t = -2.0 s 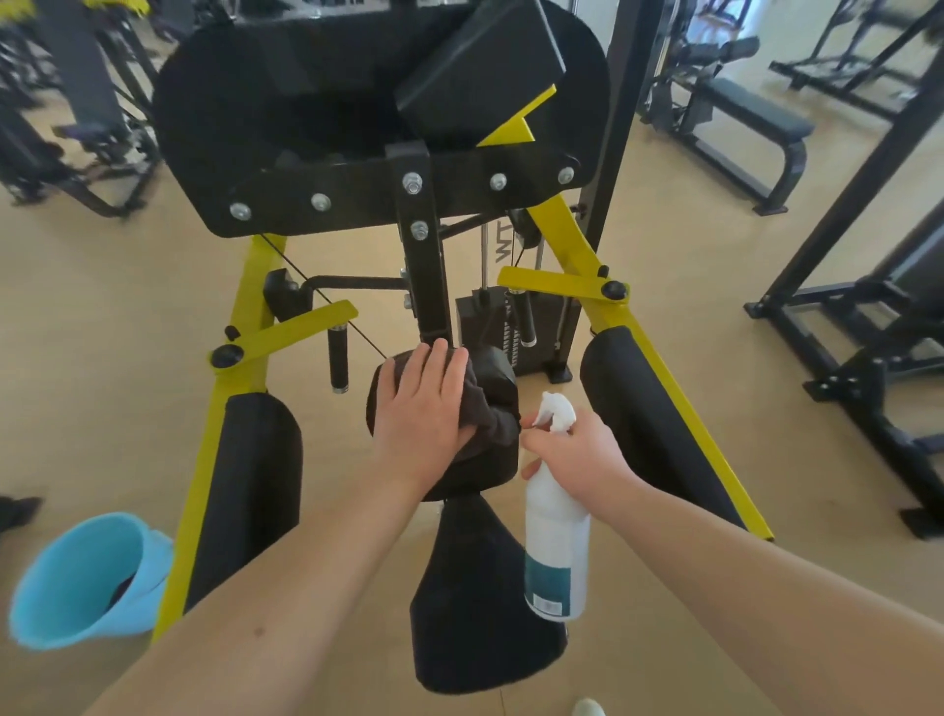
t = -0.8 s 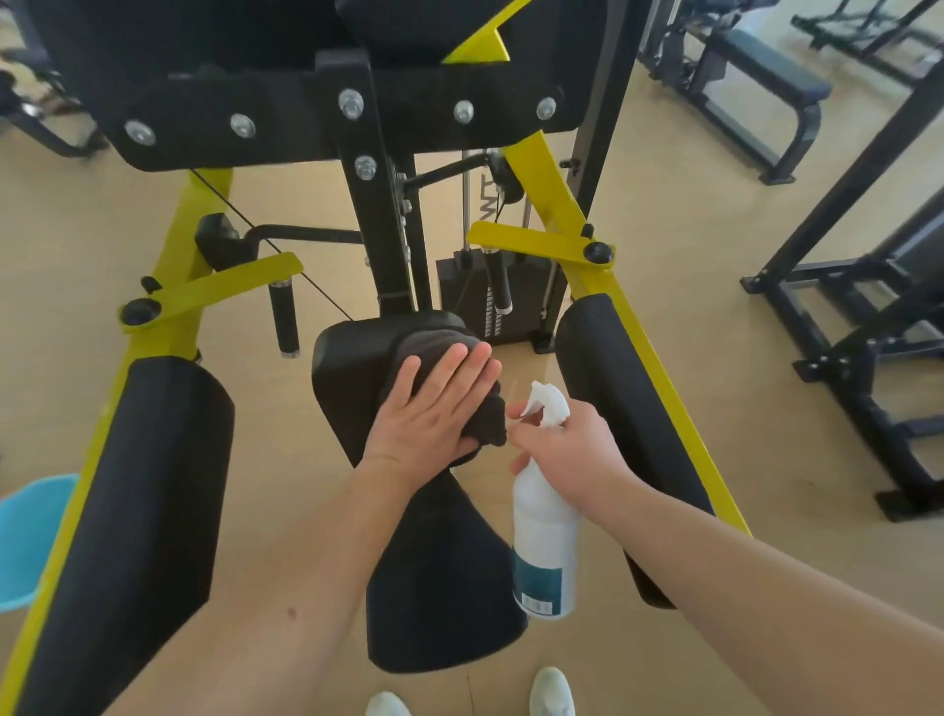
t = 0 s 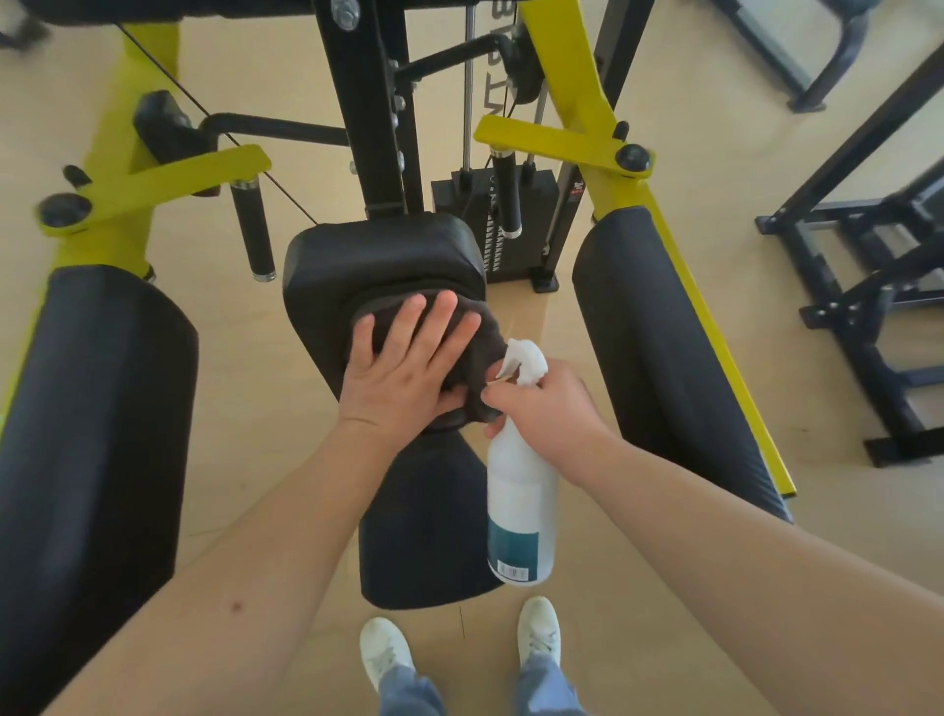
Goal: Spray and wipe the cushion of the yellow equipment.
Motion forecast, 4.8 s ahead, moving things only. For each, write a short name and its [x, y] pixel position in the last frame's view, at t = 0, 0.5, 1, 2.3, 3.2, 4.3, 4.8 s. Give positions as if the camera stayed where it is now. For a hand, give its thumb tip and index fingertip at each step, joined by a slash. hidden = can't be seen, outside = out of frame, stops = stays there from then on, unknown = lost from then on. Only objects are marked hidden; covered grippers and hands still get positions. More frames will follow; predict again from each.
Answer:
white spray bottle with teal label: [522, 480] [518, 498] [475, 496] [492, 498] [502, 522] [556, 491] [583, 507]
dark gray and red cloth: [435, 354] [409, 375] [387, 345] [381, 344] [389, 369] [488, 318] [457, 381]
left hand: [465, 370]/[464, 303] [425, 397]/[424, 338] [411, 352]/[373, 306] [417, 352]/[364, 289] [415, 395]/[379, 320] [496, 316]/[483, 288] [472, 378]/[505, 337]
right hand: [487, 388]/[497, 388] [479, 405]/[479, 396] [442, 405]/[449, 399] [455, 409]/[456, 400] [458, 434]/[459, 424] [535, 402]/[536, 387] [557, 423]/[550, 407]

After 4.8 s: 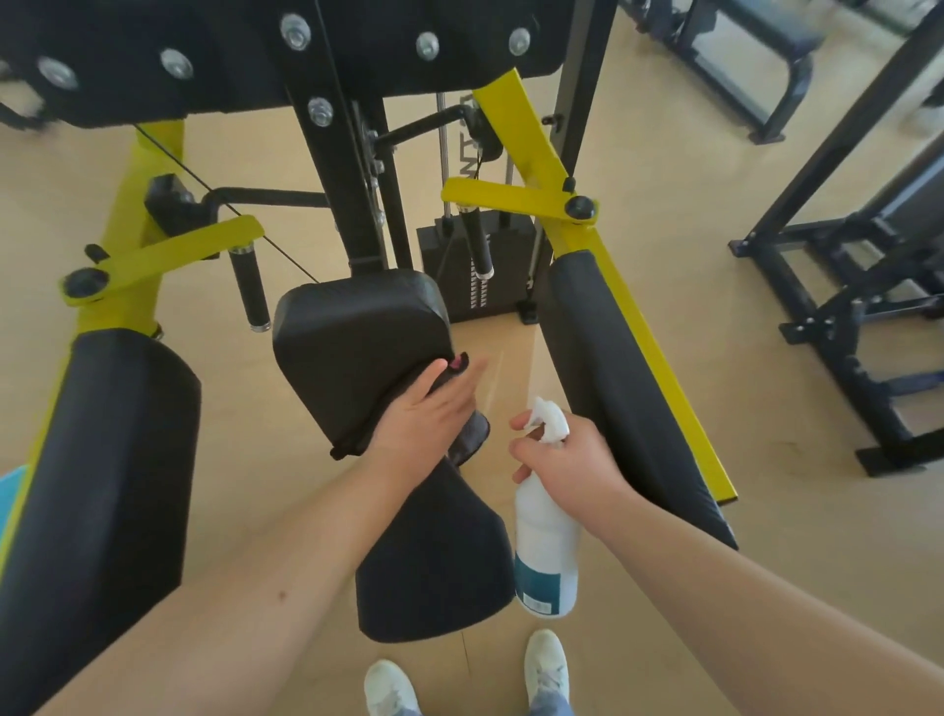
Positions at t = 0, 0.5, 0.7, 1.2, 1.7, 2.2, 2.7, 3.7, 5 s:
white spray bottle with teal label: [546, 521] [527, 500] [506, 492] [468, 430] [497, 360] [492, 292] [486, 335] [522, 286] [628, 214]
dark gray and red cloth: [435, 413] [442, 344] [402, 338] [309, 335] [349, 268] [402, 263] [422, 244] [462, 228] [512, 235]
left hand: [447, 410]/[476, 372] [437, 342]/[429, 268] [381, 323]/[357, 263] [275, 276]/[281, 247] [334, 171]/[346, 148] [424, 179]/[423, 142] [426, 226]/[428, 183] [468, 202]/[450, 119] [494, 209]/[465, 175]
right hand: [520, 446]/[513, 432] [497, 415]/[487, 399] [477, 402]/[473, 399] [436, 313]/[442, 299] [464, 242]/[469, 238] [452, 198]/[457, 194] [455, 267]/[460, 256] [499, 205]/[510, 196] [544, 204]/[520, 195]

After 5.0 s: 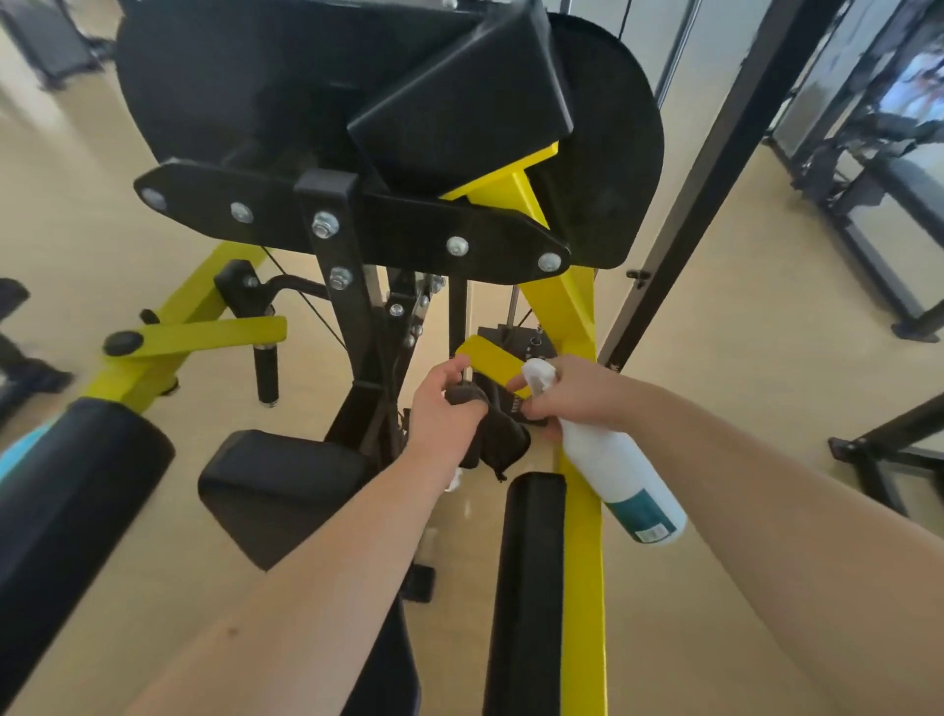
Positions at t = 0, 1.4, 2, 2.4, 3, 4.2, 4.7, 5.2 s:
dark gray and red cloth: [491, 428] [480, 417] [480, 389] [484, 387] [473, 396] [488, 415] [479, 400] [473, 414]
left hand: [480, 398]/[466, 354] [474, 406]/[448, 397] [502, 383]/[441, 356] [514, 390]/[471, 357] [501, 389]/[456, 358] [510, 406]/[501, 404] [502, 399]/[486, 382] [483, 426]/[473, 414]
right hand: [526, 416]/[508, 396] [533, 400]/[505, 377] [531, 399]/[502, 371] [535, 410]/[523, 404] [529, 412]/[521, 406] [526, 418]/[510, 392] [532, 412]/[532, 414] [527, 413]/[533, 371]

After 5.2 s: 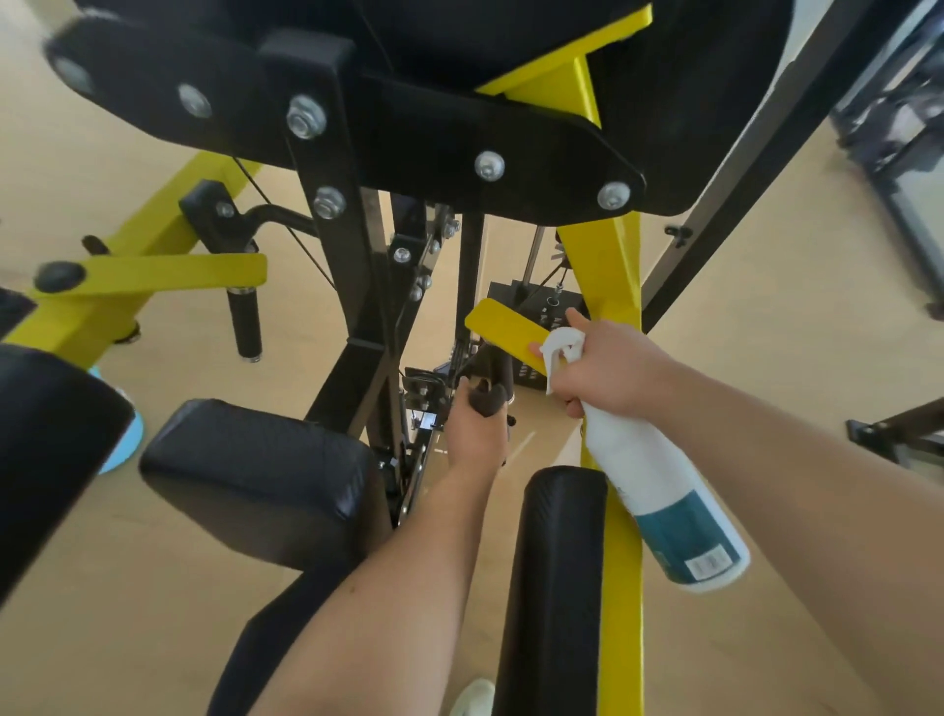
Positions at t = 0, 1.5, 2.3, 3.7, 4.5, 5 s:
white spray bottle with teal label: [649, 469] [304, 356] [221, 323] [308, 355] [307, 326] [314, 329]
dark gray and red cloth: [488, 384] [197, 298] [181, 330] [192, 341] [246, 293] [248, 299]
left hand: [499, 399]/[487, 384] [208, 279]/[173, 224] [196, 318]/[167, 298] [206, 333]/[160, 303] [267, 287]/[257, 280] [261, 286]/[243, 275]
right hand: [559, 392]/[567, 339] [205, 247]/[185, 229] [159, 281]/[160, 222] [219, 316]/[213, 249] [227, 290]/[225, 269] [231, 290]/[217, 239]

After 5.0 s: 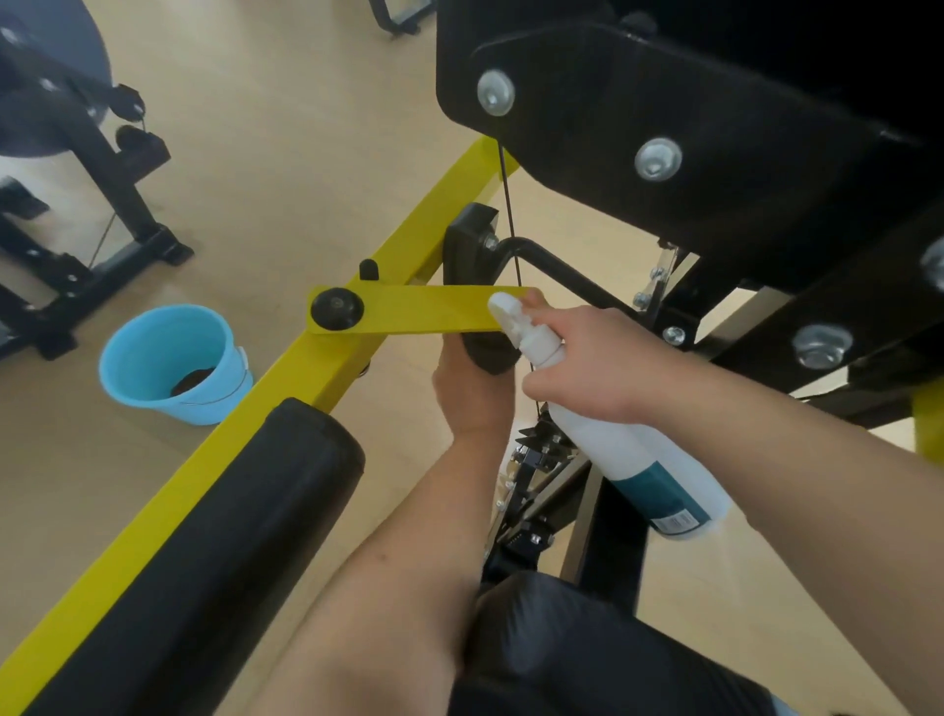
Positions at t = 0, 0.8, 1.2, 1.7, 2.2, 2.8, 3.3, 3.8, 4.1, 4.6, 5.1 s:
white spray bottle with teal label: [624, 447] [624, 447] [625, 447] [624, 446] [625, 449] [628, 455] [542, 408] [696, 569] outside outside outside
dark gray and red cloth: [490, 351] [481, 364] [477, 363] [471, 371] [466, 381] [453, 398] [458, 436] [495, 476] [519, 617] outside outside
left hand: [510, 340]/[490, 322] [501, 359]/[470, 321] [500, 365]/[470, 335] [494, 372]/[457, 328] [513, 386]/[441, 336] [472, 402]/[435, 361] [483, 438]/[441, 389] [525, 486]/[499, 405] [586, 616]/[515, 569] outside outside
right hand: [526, 368]/[507, 291] [522, 378]/[504, 290] [526, 372]/[509, 282] [523, 374]/[508, 286] [523, 385]/[507, 285] [527, 384]/[507, 284] [541, 432]/[503, 353] [670, 586]/[619, 445] outside/[763, 674] outside outside

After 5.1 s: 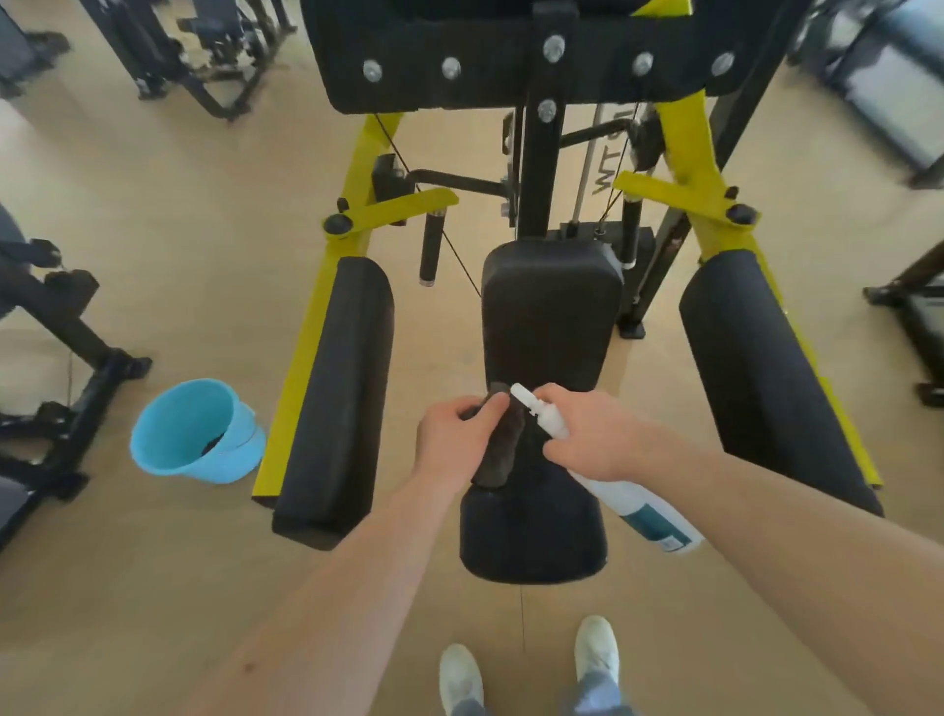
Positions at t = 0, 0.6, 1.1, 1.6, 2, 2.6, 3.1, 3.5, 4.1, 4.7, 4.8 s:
white spray bottle with teal label: [617, 492] [589, 549] [586, 568] [593, 568] [595, 554] [582, 534] [571, 574] [585, 613] [646, 620] [585, 574] [586, 571]
dark gray and red cloth: [499, 435] [501, 492] [507, 511] [529, 507] [523, 492] [502, 474] [477, 478] [484, 489] [543, 500] [512, 496] [525, 504]
left hand: [499, 390]/[501, 419] [505, 474]/[499, 443] [502, 521]/[500, 485] [540, 530]/[533, 494] [517, 505]/[516, 488] [500, 486]/[496, 466] [476, 492]/[467, 465] [480, 504]/[471, 476] [540, 514]/[532, 484] [518, 499]/[507, 494] [528, 502]/[512, 498]
right hand: [540, 439]/[529, 394] [534, 496]/[530, 456] [541, 521]/[540, 487] [558, 520]/[555, 491] [558, 508]/[560, 478] [550, 485]/[555, 470] [528, 534]/[531, 523] [539, 574]/[538, 560] [610, 560]/[611, 553] [561, 521]/[569, 504] [562, 520]/[568, 507]

